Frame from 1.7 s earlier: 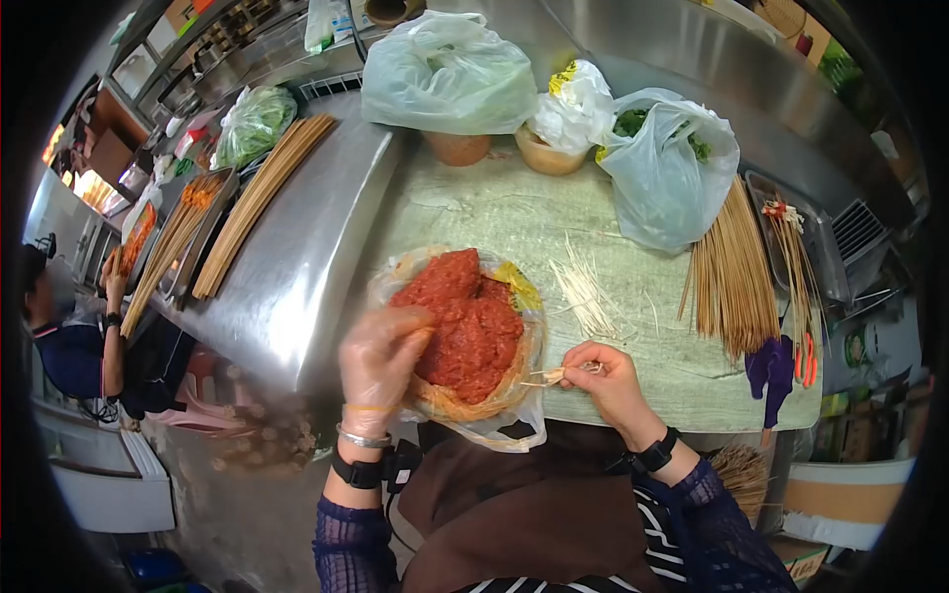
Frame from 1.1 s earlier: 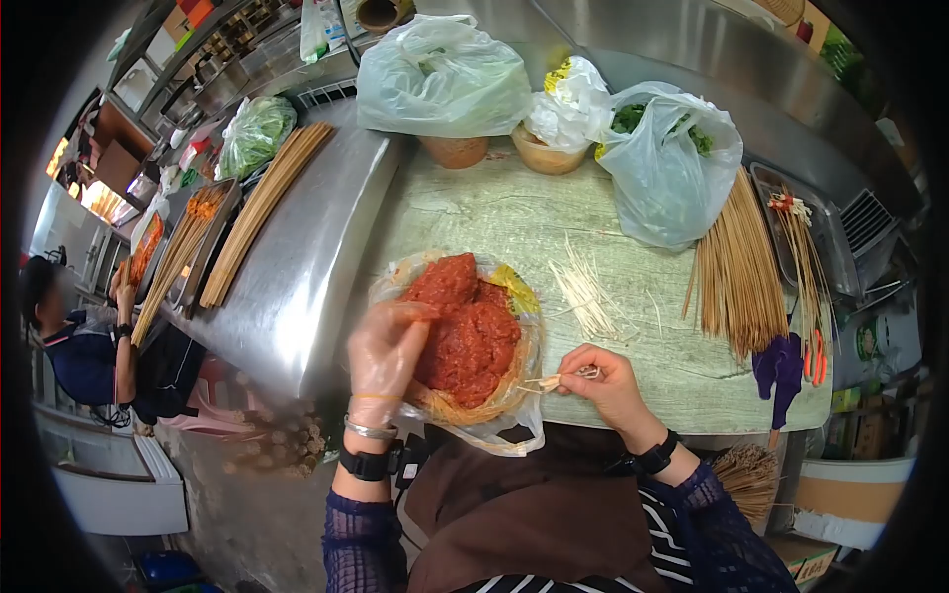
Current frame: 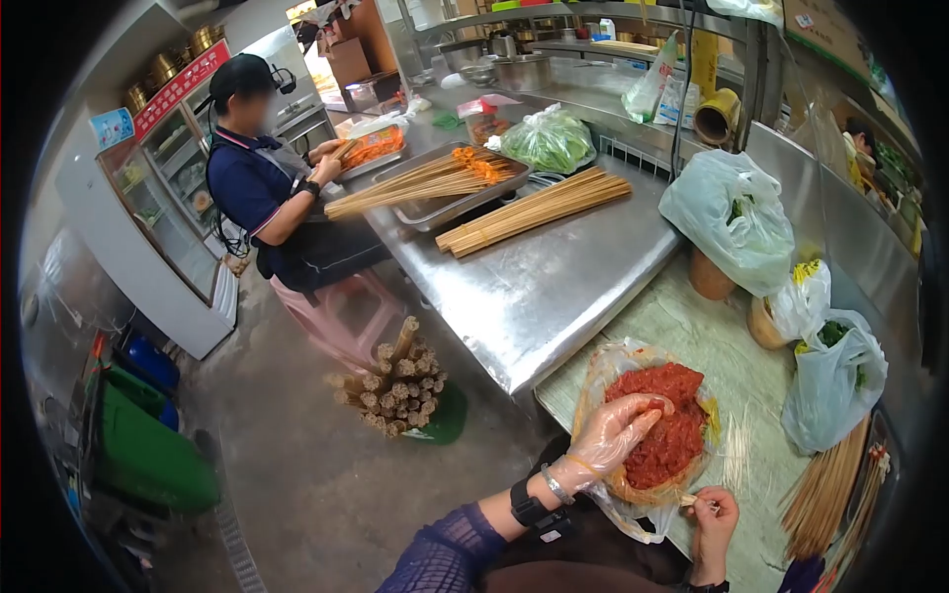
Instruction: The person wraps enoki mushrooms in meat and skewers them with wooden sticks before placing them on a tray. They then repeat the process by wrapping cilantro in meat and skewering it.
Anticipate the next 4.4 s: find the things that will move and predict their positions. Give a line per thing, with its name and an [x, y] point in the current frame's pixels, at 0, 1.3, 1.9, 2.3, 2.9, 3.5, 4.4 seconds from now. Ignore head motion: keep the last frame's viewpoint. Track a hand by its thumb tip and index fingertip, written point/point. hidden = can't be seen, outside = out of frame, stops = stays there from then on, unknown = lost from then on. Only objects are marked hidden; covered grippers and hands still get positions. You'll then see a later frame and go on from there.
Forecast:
small bunch of enoki mushrooms: [694, 501] [743, 463] [741, 449] [746, 447] [733, 443] [734, 430] [737, 444]
slice of red marinated meat: [655, 406] [677, 452] [669, 433] [672, 433] [664, 433] [674, 427] [675, 445]
pair of wooden skewers: hidden hidden hidden hidden [866, 452] [767, 502] [790, 477]
left hand: [657, 416]/[666, 404] [672, 456]/[681, 442] [667, 443]/[670, 423] [671, 440]/[674, 422] [658, 437]/[662, 418] [671, 435]/[675, 414] [675, 453]/[681, 434]
right hand: [697, 502]/[704, 500] [763, 466]/[769, 458] [835, 482]/[835, 490] [835, 481]/[837, 492] [858, 455]/[852, 461] [728, 483]/[716, 478] [774, 454]/[758, 455]

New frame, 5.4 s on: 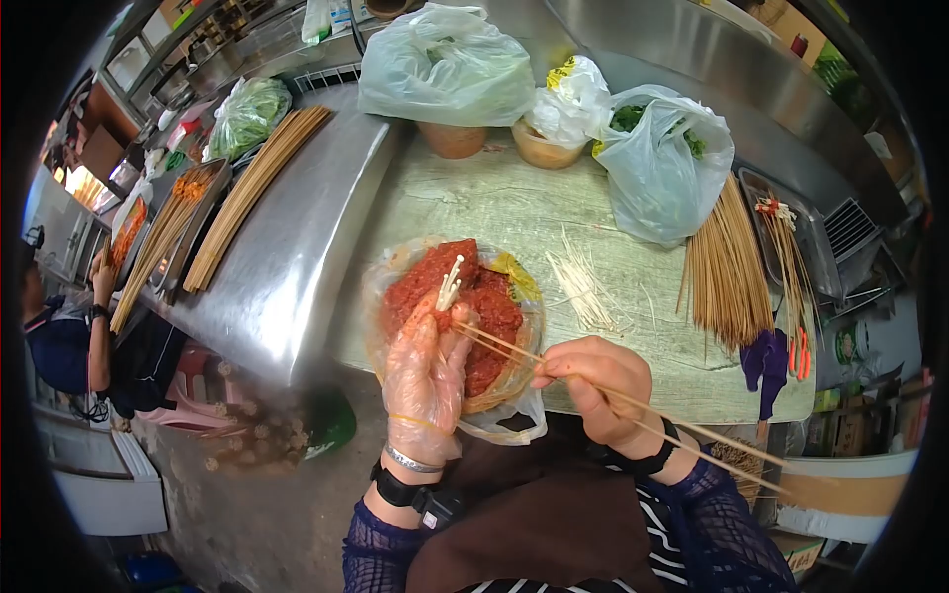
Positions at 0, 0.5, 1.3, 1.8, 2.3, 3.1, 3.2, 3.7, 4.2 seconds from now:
small bunch of enoki mushrooms: [448, 288] [442, 287] [749, 147] [791, 209] [777, 204] [777, 204] [777, 204] hidden hidden
slice of red marinated meat: [442, 317] [437, 315] [727, 155] [774, 207] hidden hidden hidden hidden hidden
pair of wooden skewers: [611, 403] [598, 428] [783, 266] [796, 276] hidden hidden hidden hidden hidden
small bunch of enoki mushrooms: hidden hidden hidden hidden hidden [580, 254] [598, 247] [615, 294] [615, 285]
left hand: [426, 322]/[433, 297] [424, 323]/[428, 297] [397, 326]/[372, 291] [410, 330]/[388, 293] [413, 332]/[400, 298] [412, 330]/[410, 306] stops
right hand: [573, 376]/[552, 367] [524, 385]/[518, 373] [812, 296]/[799, 276] [807, 253]/[796, 249] [602, 274]/[602, 271] [579, 230]/[581, 233] [602, 215]/[599, 218] [599, 272]/[606, 277] [610, 274]/[609, 270]

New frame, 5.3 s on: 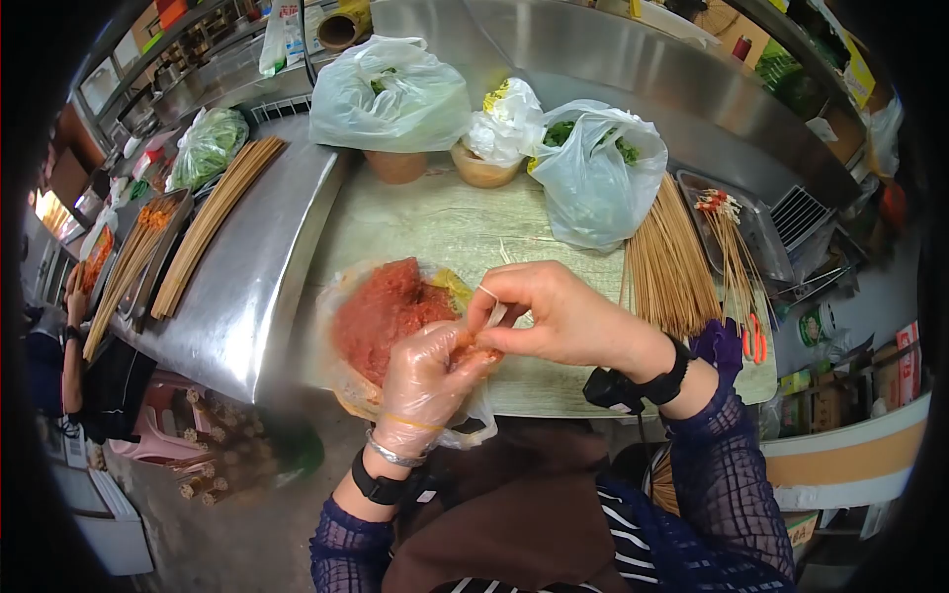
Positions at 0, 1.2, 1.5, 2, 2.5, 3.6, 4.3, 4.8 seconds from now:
small bunch of enoki mushrooms: [491, 316] [483, 334] [517, 355] [518, 360] [517, 360] [512, 363] [429, 349] [432, 325]
slice of red marinated meat: hidden hidden hidden [403, 357] [395, 336] [358, 319] [409, 362] [407, 337]
left hand: [490, 359]/[483, 335] [368, 333]/[368, 316] [370, 359]/[371, 349] [401, 368]/[396, 352] [396, 348]/[397, 334] [358, 326]/[365, 309] [421, 354]/[424, 336] [408, 349]/[407, 331]
right hand: [490, 338]/[486, 325] [504, 331]/[501, 324] [526, 353]/[525, 346] [530, 358]/[531, 353] [527, 360]/[529, 354] [523, 362]/[525, 356] [449, 351]/[450, 342] [630, 248]/[630, 242]

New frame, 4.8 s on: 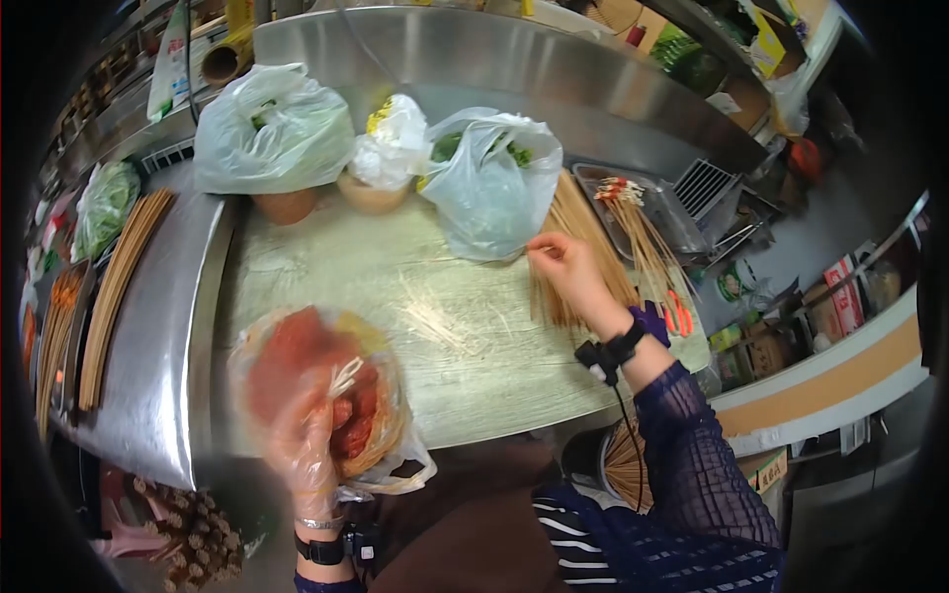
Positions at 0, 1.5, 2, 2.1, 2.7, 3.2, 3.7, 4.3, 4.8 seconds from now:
small bunch of enoki mushrooms: [344, 378] [285, 384] [311, 396] [312, 397] [314, 392] [269, 377] [263, 377] [257, 379] [296, 364]
slice of red marinated meat: [322, 396] [293, 393] [316, 407] [316, 410] [319, 403] [293, 395] [288, 391] [283, 392] [303, 386]
pair of wooden skewers: hidden [425, 377] [421, 322] [424, 321] [449, 298] [446, 366] [457, 433] [458, 476] [488, 456]
left hand: [326, 408]/[320, 389] [292, 403]/[287, 380] [316, 418]/[312, 391] [316, 417]/[309, 388] [312, 411]/[317, 389] [278, 406]/[281, 380] [278, 406]/[278, 380] [283, 400]/[281, 378] [298, 393]/[290, 375]
right hand: [534, 256]/[533, 250] [389, 393]/[376, 395] [405, 308]/[388, 330] [405, 309]/[390, 332] [393, 313]/[383, 335] [418, 356]/[395, 372] [387, 419]/[372, 417] [355, 440]/[340, 431] [346, 415]/[336, 402]

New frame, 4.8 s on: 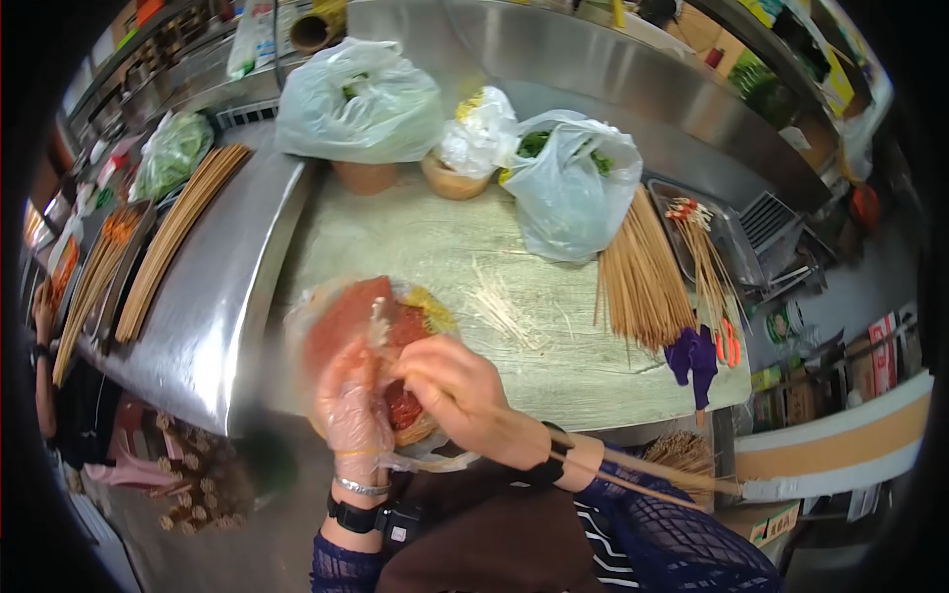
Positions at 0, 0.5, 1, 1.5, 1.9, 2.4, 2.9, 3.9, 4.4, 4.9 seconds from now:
small bunch of enoki mushrooms: [378, 325] [341, 299] [341, 305] [702, 163] [695, 209] [681, 209] [681, 209] hidden hidden hidden
slice of red marinated meat: [371, 350] [326, 337] [322, 337] [687, 165] [679, 206] hidden hidden hidden hidden hidden
pair of wooden skewers: [546, 443] [515, 418] [523, 424] [726, 266] [710, 271] hidden hidden hidden hidden hidden
small bunch of enoki mushrooms: hidden hidden hidden hidden hidden hidden [498, 310] [526, 291] [536, 287] [491, 345]
left hand: [361, 356]/[355, 338] [323, 332]/[289, 302] [310, 334]/[282, 308] [324, 355]/[289, 328] [348, 361]/[314, 326] [347, 365]/[326, 335] [344, 366]/[331, 339] [347, 367]/[334, 342] [349, 367]/[336, 342] [463, 384]/[456, 344]
right hand: [414, 383]/[406, 370] [525, 429]/[513, 421] [539, 437]/[526, 428] [746, 283]/[737, 267] [717, 262]/[704, 259] [513, 305]/[516, 302] [489, 302]/[495, 298] [521, 270]/[517, 272] [542, 267]/[542, 269] [495, 354]/[495, 347]

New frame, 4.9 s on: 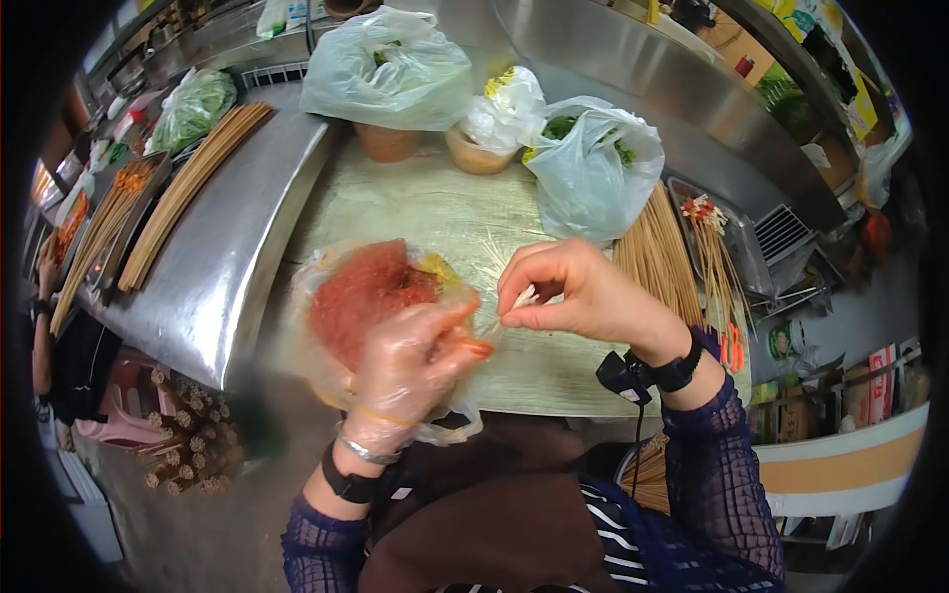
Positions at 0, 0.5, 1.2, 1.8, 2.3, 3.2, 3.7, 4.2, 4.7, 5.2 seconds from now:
small bunch of enoki mushrooms: [509, 310] [456, 331] [461, 325] [518, 348] [516, 354] [510, 356] stops
slice of red marinated meat: hidden hidden hidden hidden [398, 309] [337, 295] [333, 307] [335, 309] [333, 292] [348, 278]
left hand: [475, 349]/[473, 307] [451, 340]/[456, 327] [433, 334]/[426, 316] [363, 333]/[366, 317] [405, 319]/[397, 308] [352, 329]/[354, 306] [330, 319]/[340, 306] [333, 316]/[332, 299] [329, 282]/[343, 291] [347, 304]/[352, 280]
right hand: [512, 320]/[513, 313] [477, 344]/[479, 332] [460, 332]/[459, 323] [521, 345]/[522, 339] [516, 356]/[517, 351] [513, 356]/[513, 350] [513, 355]/[514, 348] [512, 357]/[513, 350] stops

